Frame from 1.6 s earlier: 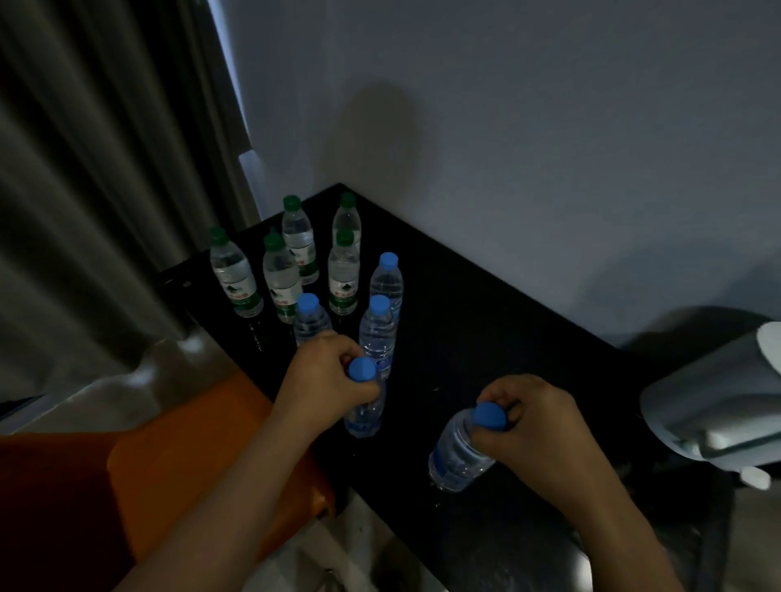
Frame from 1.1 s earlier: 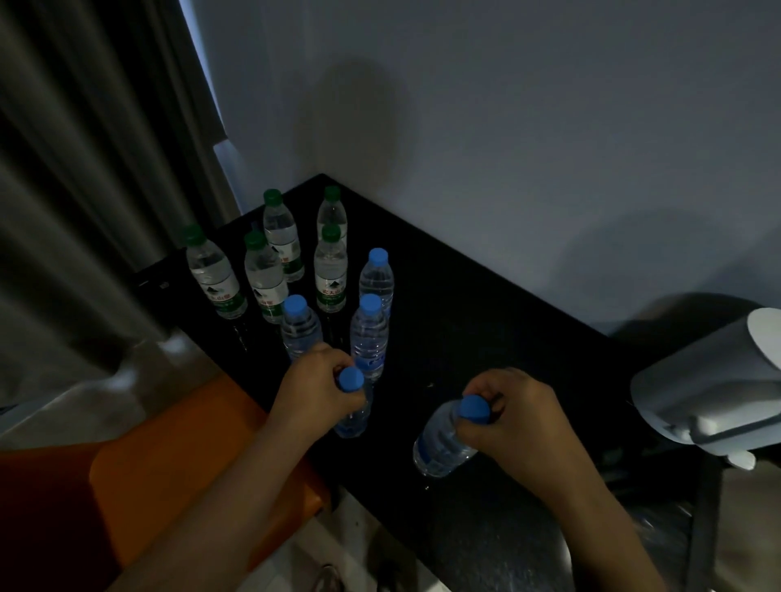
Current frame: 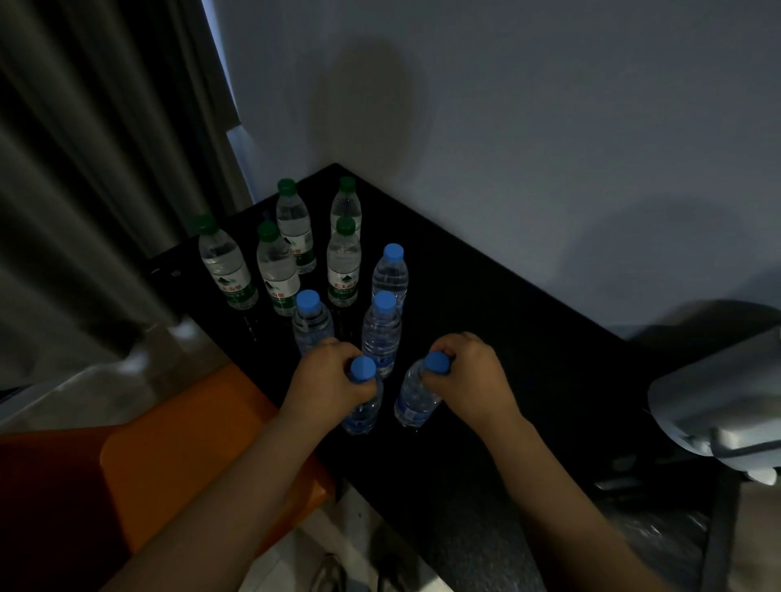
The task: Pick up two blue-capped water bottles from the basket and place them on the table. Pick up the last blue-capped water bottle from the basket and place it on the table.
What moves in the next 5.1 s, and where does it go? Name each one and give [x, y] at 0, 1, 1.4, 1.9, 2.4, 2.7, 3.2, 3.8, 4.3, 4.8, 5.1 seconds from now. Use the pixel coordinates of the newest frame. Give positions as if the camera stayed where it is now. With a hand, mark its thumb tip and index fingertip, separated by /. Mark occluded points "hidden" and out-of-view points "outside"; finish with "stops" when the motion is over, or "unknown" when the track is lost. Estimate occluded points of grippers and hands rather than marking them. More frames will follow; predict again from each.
left hand: [371, 381]/[364, 364] [375, 380]/[362, 354] [395, 429]/[398, 389] [506, 510]/[524, 469] outside outside unknown
right hand: [427, 375]/[430, 358] [461, 443]/[461, 408] [459, 452]/[461, 419] [580, 576]/[591, 552] outside outside unknown

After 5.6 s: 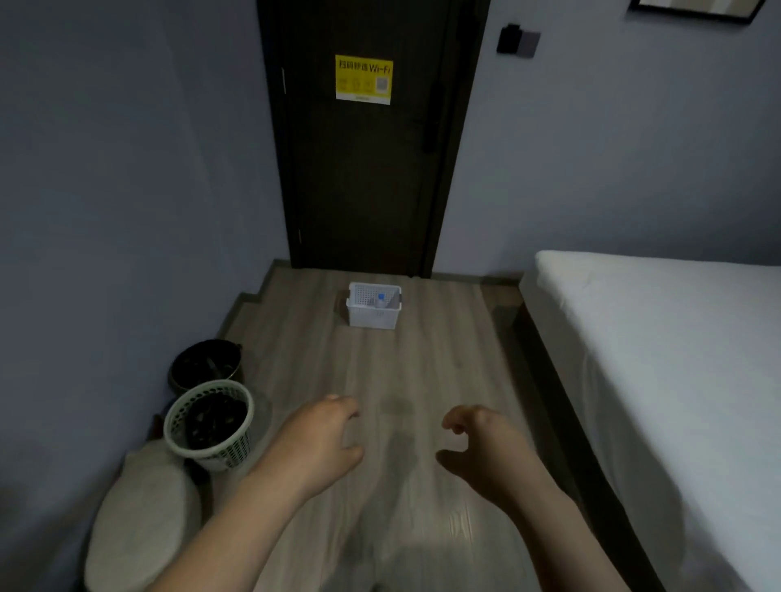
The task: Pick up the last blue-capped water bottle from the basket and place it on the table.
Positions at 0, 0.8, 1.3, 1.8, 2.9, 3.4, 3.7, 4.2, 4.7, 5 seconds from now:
left hand: [368, 436]/[367, 407] [377, 258]/[375, 251] [376, 220]/[374, 216] [386, 193]/[385, 191] [370, 217]/[369, 217] [368, 265]/[366, 264] [367, 287]/[365, 285] [365, 295]/[364, 293] [365, 296]/[363, 294] [366, 288]/[365, 286]
right hand: [434, 450]/[436, 417] [415, 271]/[417, 262] [408, 231]/[410, 225] [413, 200]/[412, 197] [391, 216]/[391, 216] [384, 265]/[384, 264] [381, 287]/[380, 285] [379, 296]/[380, 293] [380, 297]/[379, 294] [381, 290]/[381, 286]

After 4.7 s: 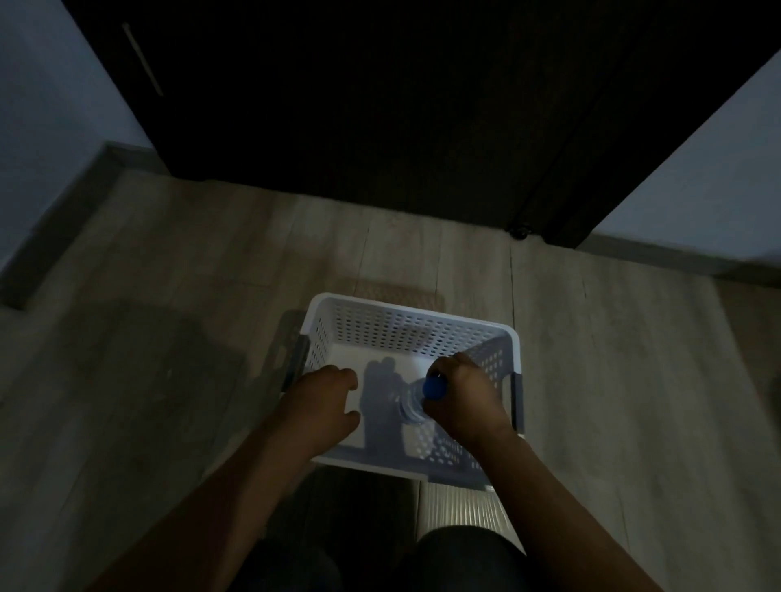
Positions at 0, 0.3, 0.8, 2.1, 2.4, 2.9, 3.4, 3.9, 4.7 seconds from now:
small blue-capped water bottle: [420, 399] [431, 393] [618, 256] hidden hidden hidden hidden hidden hidden
left hand: [362, 403]/[359, 377] [367, 389]/[364, 360] [482, 171]/[435, 122] unknown
right hand: [428, 394]/[428, 371] [440, 390]/[441, 363] outside/[761, 66] unknown

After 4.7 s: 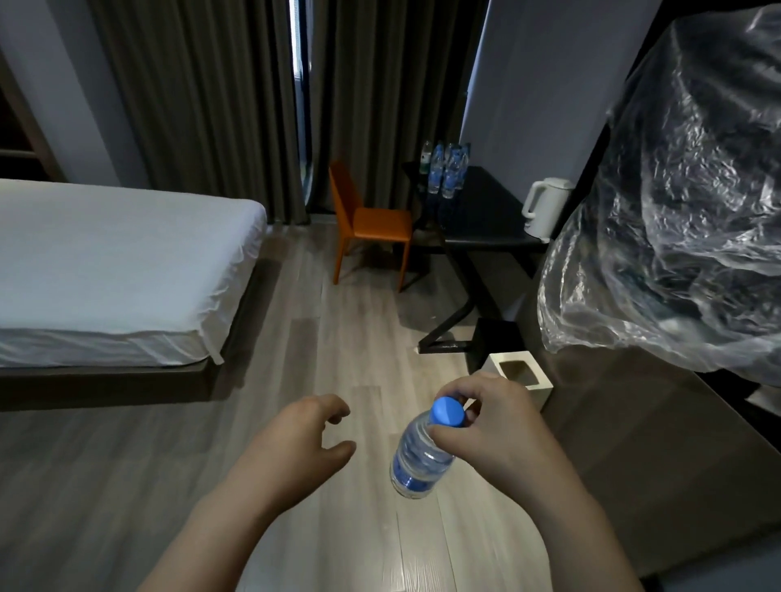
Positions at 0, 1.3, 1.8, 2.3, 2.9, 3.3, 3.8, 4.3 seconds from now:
small blue-capped water bottle: [423, 452] [376, 196] [376, 182] [393, 165] [410, 156] [425, 161] [438, 172] [439, 176]
left hand: [360, 435]/[356, 401] [350, 183]/[351, 178] [357, 166]/[358, 162] [376, 153]/[376, 151] [395, 145]/[399, 144] [411, 149]/[414, 148] [421, 158]/[424, 159] [423, 162]/[427, 163]
right hand: [435, 426]/[433, 408] [376, 180]/[377, 173] [376, 166]/[377, 161] [393, 150]/[394, 147] [410, 144]/[412, 140] [427, 150]/[428, 146] [439, 162]/[441, 159] [439, 166]/[442, 162]

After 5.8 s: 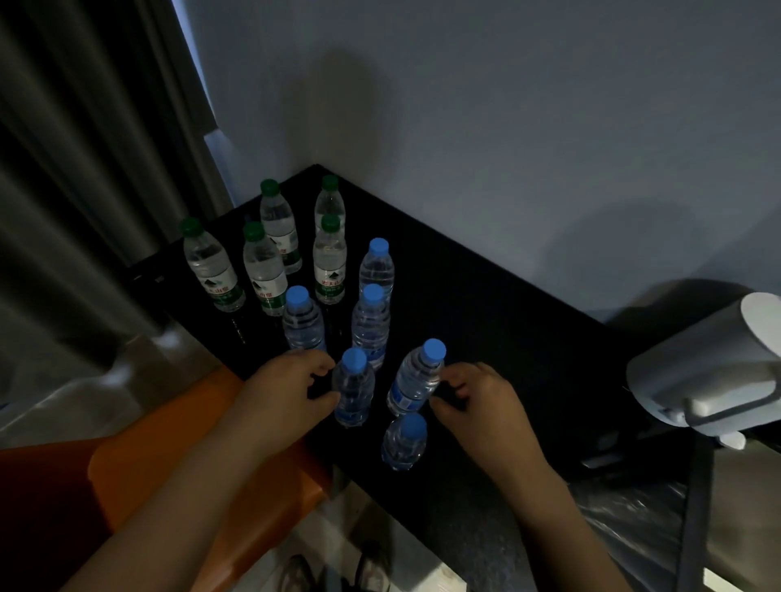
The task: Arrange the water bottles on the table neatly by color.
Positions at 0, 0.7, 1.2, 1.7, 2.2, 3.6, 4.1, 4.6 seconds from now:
blue-capped water bottle: [353, 389] [353, 389] [353, 389] [354, 395] [354, 407] [568, 347] [561, 311] [552, 301]
small blue-capped water bottle: [405, 442] [405, 442] [405, 442] [400, 440] [411, 460] [662, 380] [645, 336] [637, 310]
left hand: [340, 389]/[338, 357] [356, 370]/[358, 338] [363, 373]/[366, 354] [357, 382]/[359, 366] [361, 394]/[362, 379] [618, 322]/[629, 311] [604, 285]/[611, 276] [589, 274]/[594, 266]
right hand: [431, 399]/[430, 375] [423, 409]/[424, 387] [409, 447]/[420, 425] [399, 434]/[417, 406] [416, 457]/[435, 444] [698, 361]/[700, 341] [671, 316]/[673, 304] [656, 294]/[657, 283]

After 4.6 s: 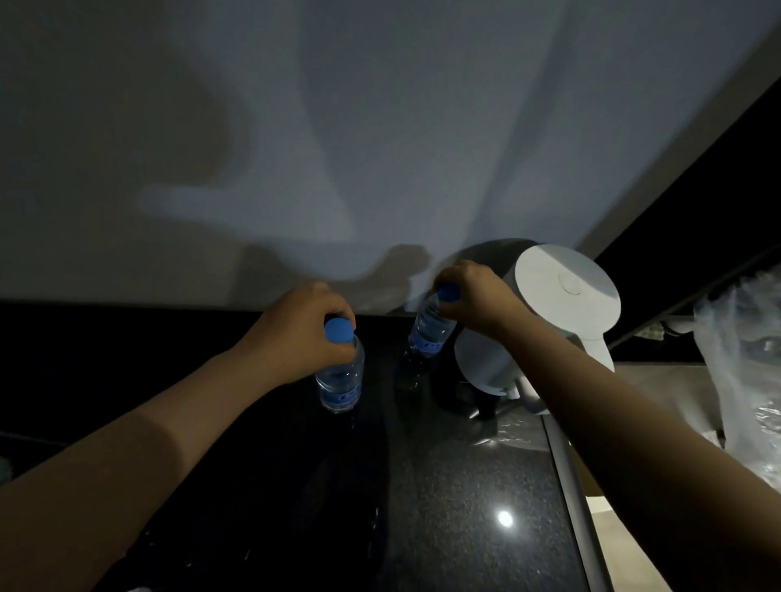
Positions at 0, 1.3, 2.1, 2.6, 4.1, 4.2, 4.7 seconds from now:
blue-capped water bottle: [340, 370] [345, 349] [404, 293] [407, 300] stops
left hand: [351, 350]/[352, 332] [355, 328]/[359, 313] [408, 275]/[418, 260] [417, 279]/[425, 266] [397, 312]/[401, 290] [391, 342]/[396, 316] [331, 544]/[328, 483]
right hand: [440, 304]/[435, 285] [444, 297]/[446, 272] [463, 398]/[459, 384] [462, 399]/[458, 387] [470, 400]/[465, 383] [474, 413]/[467, 392] [422, 509]/[409, 470]

